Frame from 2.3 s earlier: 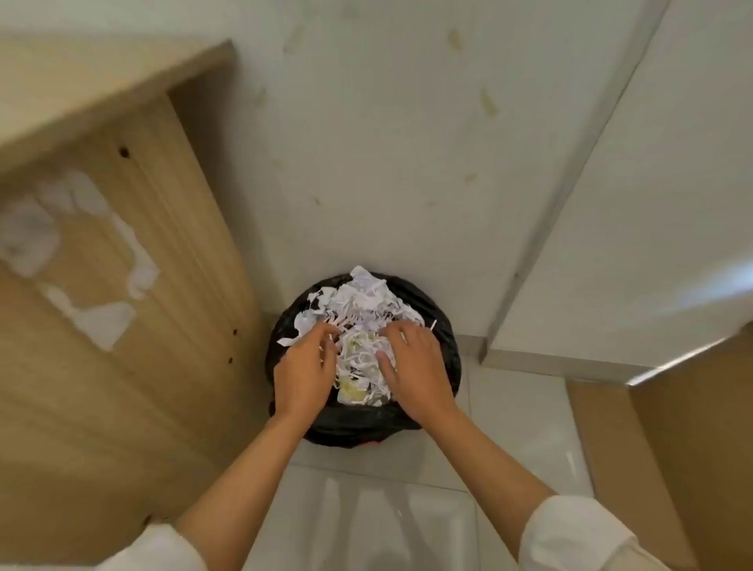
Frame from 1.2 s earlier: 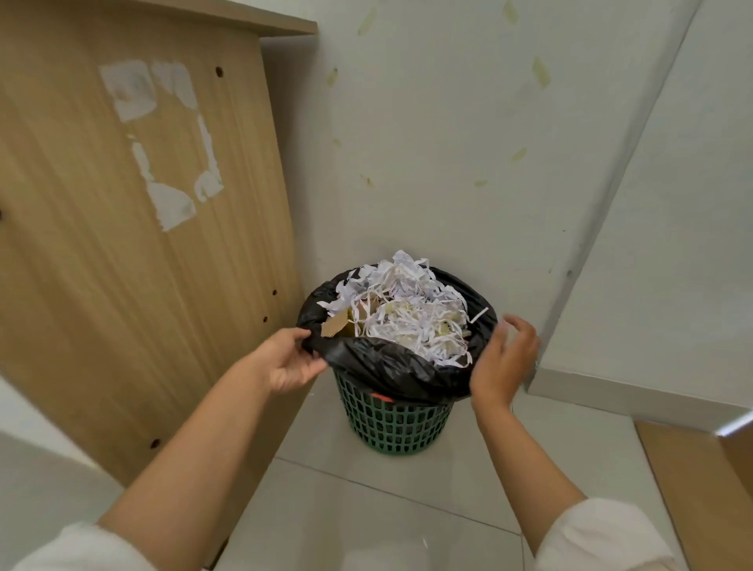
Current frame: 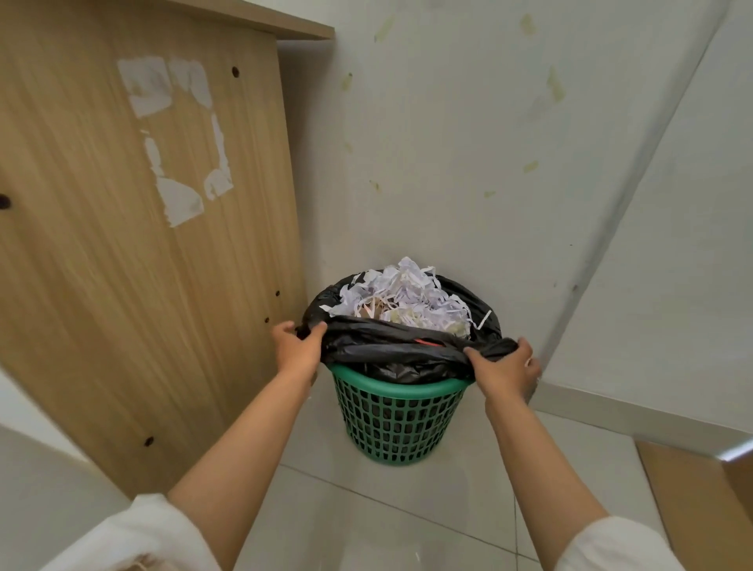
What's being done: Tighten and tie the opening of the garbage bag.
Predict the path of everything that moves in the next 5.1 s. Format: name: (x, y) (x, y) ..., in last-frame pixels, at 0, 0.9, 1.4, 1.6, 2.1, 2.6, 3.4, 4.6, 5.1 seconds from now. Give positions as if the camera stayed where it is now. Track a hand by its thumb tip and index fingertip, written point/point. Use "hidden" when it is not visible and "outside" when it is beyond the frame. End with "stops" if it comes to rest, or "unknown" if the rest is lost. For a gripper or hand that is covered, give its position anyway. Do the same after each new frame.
black garbage bag with red drawstring: (402, 330) (394, 347) (405, 339) (407, 337) (401, 338) (399, 336) (403, 315) (404, 311) (394, 309)
left hand: (322, 322)/(296, 323) (298, 288)/(311, 272) (420, 368)/(397, 312) (426, 376)/(400, 312) (425, 375)/(391, 298) (422, 379)/(391, 303) (366, 317)/(370, 308) (396, 311)/(405, 309) (438, 332)/(430, 315)
right hand: (469, 348)/(522, 341) (458, 362)/(473, 356) (476, 365)/(498, 355) (496, 343)/(493, 313) (485, 299)/(487, 300) (475, 307)/(468, 283) (466, 228)/(464, 241) (408, 315)/(415, 278) (418, 302)/(430, 295)

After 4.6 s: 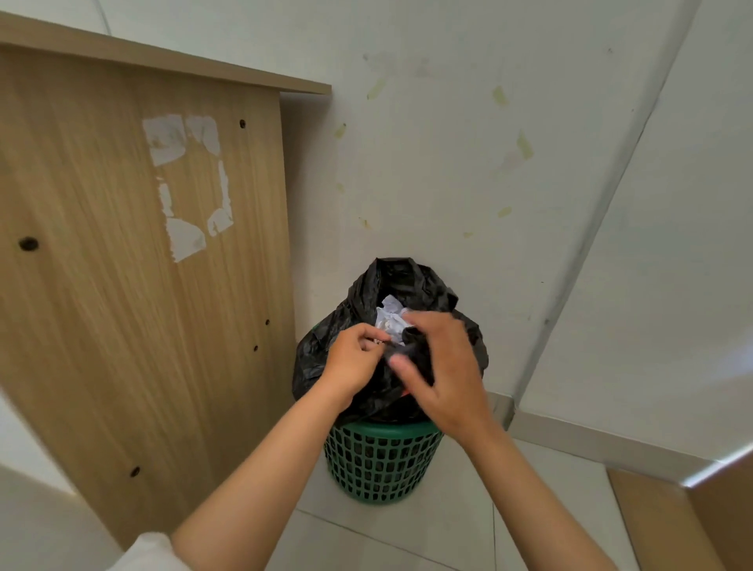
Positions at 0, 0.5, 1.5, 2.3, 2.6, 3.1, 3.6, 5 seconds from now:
black garbage bag with red drawstring: (391, 344) (381, 342) (394, 347) (402, 351) (399, 356) (402, 361) (395, 352) (394, 352)
left hand: (383, 342)/(391, 340) (422, 364)/(414, 348) (362, 293)/(374, 307) (337, 257)/(342, 251) (372, 288)/(369, 282) (386, 262)/(375, 264) (411, 244)/(409, 251) (327, 171)/(327, 175)
right hand: (394, 348)/(401, 314) (404, 335)/(414, 329) (394, 329)/(388, 316) (405, 369)/(409, 329) (444, 312)/(447, 289) (419, 271)/(411, 249) (393, 262)/(405, 232) (394, 357)/(415, 282)

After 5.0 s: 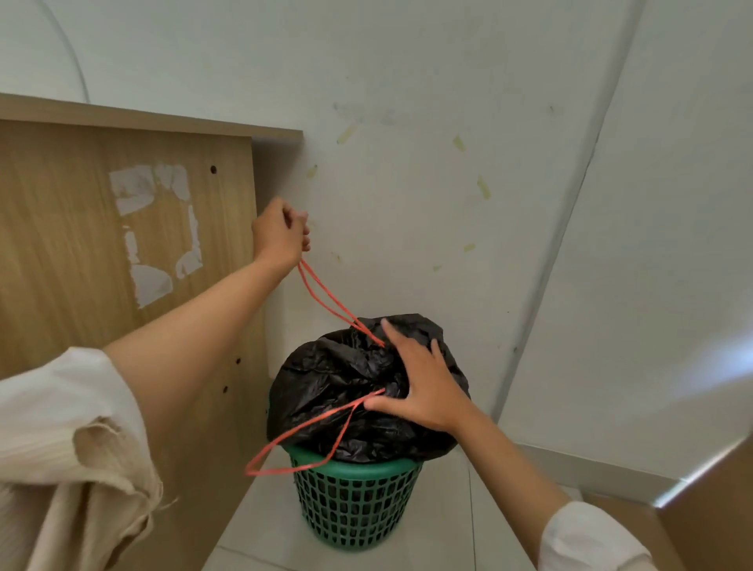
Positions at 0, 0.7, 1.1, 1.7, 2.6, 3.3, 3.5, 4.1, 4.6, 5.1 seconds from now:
black garbage bag with red drawstring: (365, 391) (358, 373) (361, 374) (354, 382) (379, 389) (373, 391) (369, 395) (367, 395) (365, 400) (358, 403)
left hand: (297, 214)/(297, 218) (396, 301)/(363, 227) (367, 260)/(374, 245) (360, 285)/(352, 265) (407, 358)/(396, 334) (361, 351)/(370, 352) (372, 341)/(378, 353) (368, 344)/(360, 355) (359, 336)/(370, 324) (338, 342)/(346, 328)
right hand: (365, 396)/(384, 319) (367, 250)/(367, 236) (350, 325)/(410, 268) (350, 313)/(344, 316) (382, 310)/(379, 304) (369, 314)/(375, 318) (378, 325)/(372, 325) (416, 281)/(457, 243) (384, 345)/(380, 339) (342, 376)/(347, 336)

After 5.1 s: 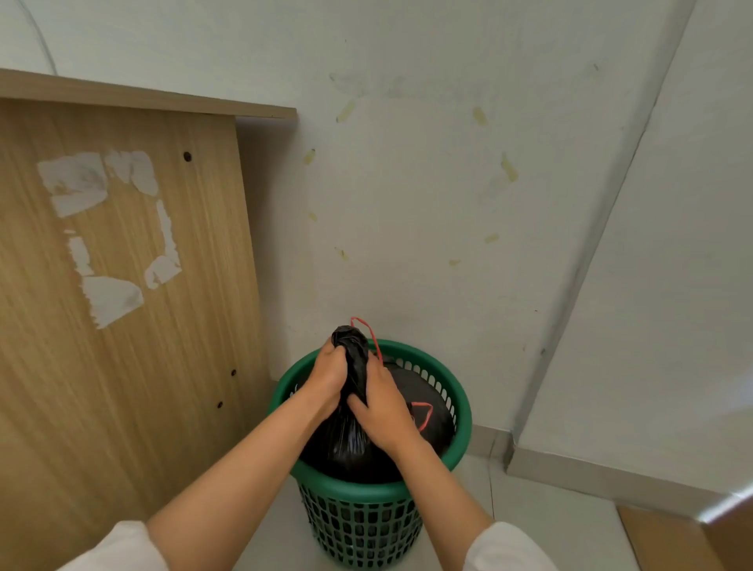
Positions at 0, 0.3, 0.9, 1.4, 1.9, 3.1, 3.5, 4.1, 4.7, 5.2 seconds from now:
left hand: (343, 352)/(352, 334) (350, 376)/(362, 349) (389, 366)/(352, 341) (339, 372)/(343, 368) (337, 381)/(342, 368) (344, 399)/(358, 370) (350, 383)/(357, 358) (341, 380)/(342, 358) (366, 371)/(371, 366) (362, 380)/(370, 386)
right hand: (348, 392)/(353, 345) (356, 383)/(355, 356) (366, 401)/(362, 369) (402, 364)/(405, 356) (359, 351)/(358, 365) (355, 363)/(357, 355) (369, 359)/(377, 353) (355, 385)/(362, 367) (368, 385)/(385, 368) (367, 451)/(377, 435)

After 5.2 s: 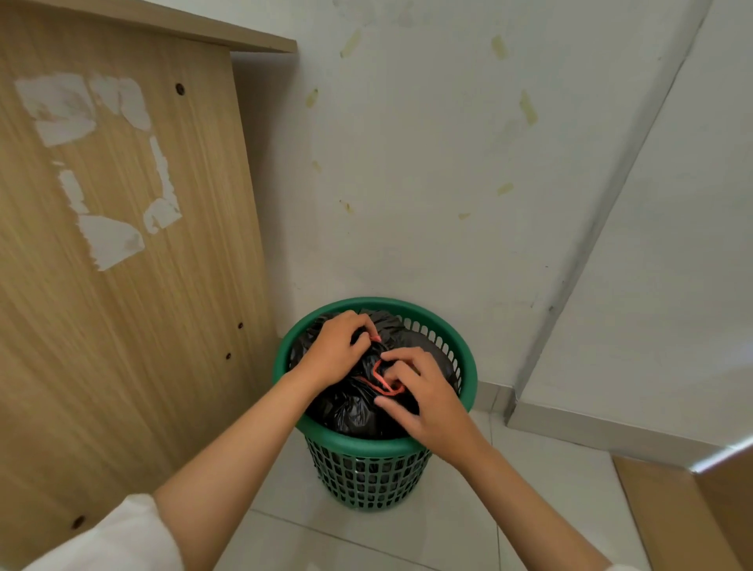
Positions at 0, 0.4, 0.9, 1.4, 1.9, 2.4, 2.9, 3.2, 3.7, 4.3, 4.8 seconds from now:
left hand: (369, 333)/(377, 338) (375, 334)/(371, 337) (355, 329)/(374, 327) (371, 331)/(369, 336) (368, 329)/(366, 333) (368, 334)/(367, 335) (355, 346)/(352, 346) (347, 345)/(353, 332) (367, 347)/(359, 335) (375, 354)/(362, 336) (373, 352)/(362, 334)
right hand: (374, 397)/(385, 383) (414, 318)/(405, 333) (368, 342)/(381, 325) (377, 331)/(376, 335) (374, 345)/(375, 341) (370, 330)/(370, 339) (365, 339)/(369, 342) (366, 338)/(369, 344) (365, 341)/(364, 347) (374, 341)/(373, 344) (377, 337)/(373, 350)

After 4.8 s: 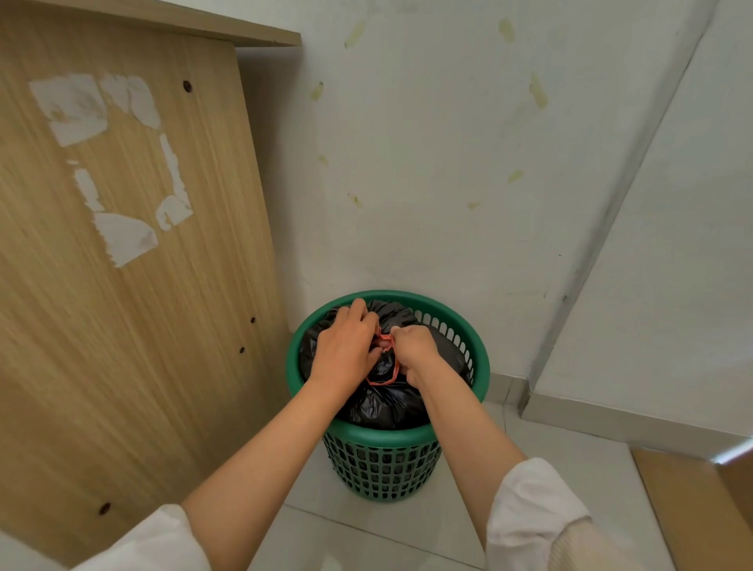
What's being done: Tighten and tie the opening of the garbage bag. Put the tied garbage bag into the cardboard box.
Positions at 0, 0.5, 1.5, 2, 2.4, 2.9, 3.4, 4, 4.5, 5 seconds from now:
black garbage bag with red drawstring: (384, 371) (383, 370) (385, 365) (382, 368) (384, 362) (385, 369) (389, 348) (402, 302) (431, 172) outside
left hand: (384, 344)/(373, 326) (382, 346)/(373, 329) (323, 364)/(319, 380) (346, 333)/(359, 321) (295, 347)/(269, 322) (290, 351)/(299, 357) (305, 354)/(306, 358) (304, 351)/(311, 351) (320, 191)/(322, 208) outside
right hand: (388, 329)/(384, 342) (394, 324)/(386, 336) (415, 331)/(418, 337) (343, 349)/(360, 296) (356, 360)/(370, 315) (391, 332)/(385, 310) (414, 288)/(410, 274) (419, 219)/(416, 204) (453, 69)/(456, 53) outside

